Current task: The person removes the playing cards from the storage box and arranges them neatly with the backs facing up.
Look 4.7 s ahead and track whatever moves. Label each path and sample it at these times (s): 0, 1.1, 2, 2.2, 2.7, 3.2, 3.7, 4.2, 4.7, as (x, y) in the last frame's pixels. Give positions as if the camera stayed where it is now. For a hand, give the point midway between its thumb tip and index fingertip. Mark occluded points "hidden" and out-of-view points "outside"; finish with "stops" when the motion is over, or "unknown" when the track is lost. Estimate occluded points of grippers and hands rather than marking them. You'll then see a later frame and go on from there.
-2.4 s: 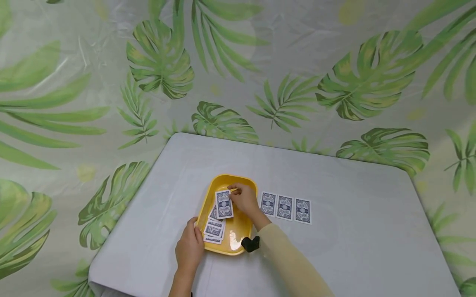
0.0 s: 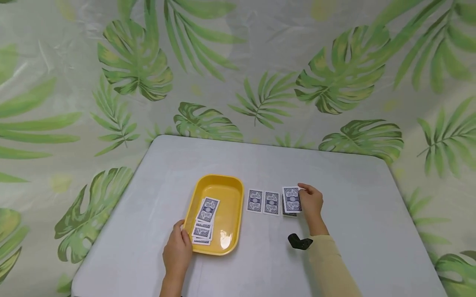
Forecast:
blue-backed playing card: (292, 200) (309, 207) stops
right hand: (304, 187) (319, 197) (317, 198) (317, 199) (311, 196) (294, 190) (278, 186) (253, 182) (232, 185)

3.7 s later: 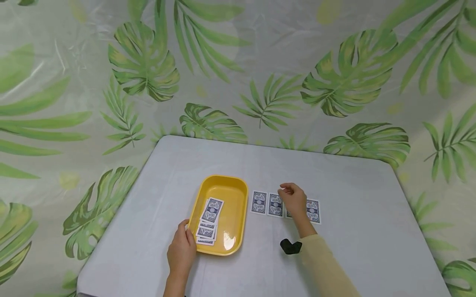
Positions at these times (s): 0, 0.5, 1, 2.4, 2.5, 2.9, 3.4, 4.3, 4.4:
blue-backed playing card: (213, 210) (213, 210) (213, 210) (211, 211) (211, 210) (210, 209) (216, 207) (244, 200) (248, 199)
right hand: (282, 188) (258, 184) (237, 186) (221, 207) (222, 206) (222, 200) (224, 194) (254, 187) (258, 186)

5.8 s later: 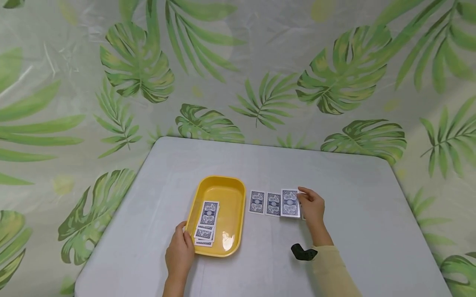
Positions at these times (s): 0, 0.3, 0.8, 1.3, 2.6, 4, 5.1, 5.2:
blue-backed playing card: (290, 203) (300, 201) (315, 205) (328, 208) (329, 211) stops
right hand: (301, 190) (311, 189) (328, 194) (339, 197) (340, 203) (325, 194) (240, 176) (235, 178)

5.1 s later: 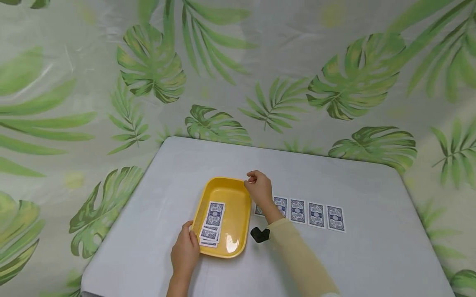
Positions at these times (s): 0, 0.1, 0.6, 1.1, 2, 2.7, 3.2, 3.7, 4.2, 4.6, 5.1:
blue-backed playing card: (215, 214) (215, 214) (215, 214) (215, 214) (215, 213) (216, 210) (220, 209) (229, 207) (249, 206) (273, 208) (297, 209)
right hand: (249, 178) (243, 179) (226, 191) (222, 208) (224, 205) (226, 199) (227, 195) (235, 191) (257, 190) (283, 194) (308, 195)

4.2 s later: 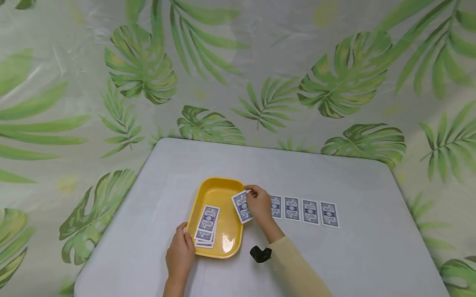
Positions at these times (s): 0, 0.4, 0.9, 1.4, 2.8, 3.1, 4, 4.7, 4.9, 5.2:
blue-backed playing card: (243, 206) (267, 207) (291, 208) (311, 210) (352, 216) stops
right hand: (251, 189) (276, 192) (302, 193) (322, 197) (363, 206) (360, 207) (354, 206) (296, 193) (279, 189) (259, 184)

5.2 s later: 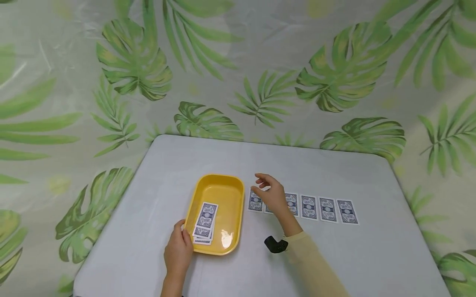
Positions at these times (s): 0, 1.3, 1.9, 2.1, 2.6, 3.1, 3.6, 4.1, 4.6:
blue-backed playing card: (207, 215) (207, 215) (206, 214) (205, 213) (207, 209) (209, 206) (216, 205) (237, 207) (249, 216)
right hand: (256, 180) (213, 201) (215, 209) (215, 207) (217, 202) (219, 197) (227, 195) (248, 194) (260, 202)

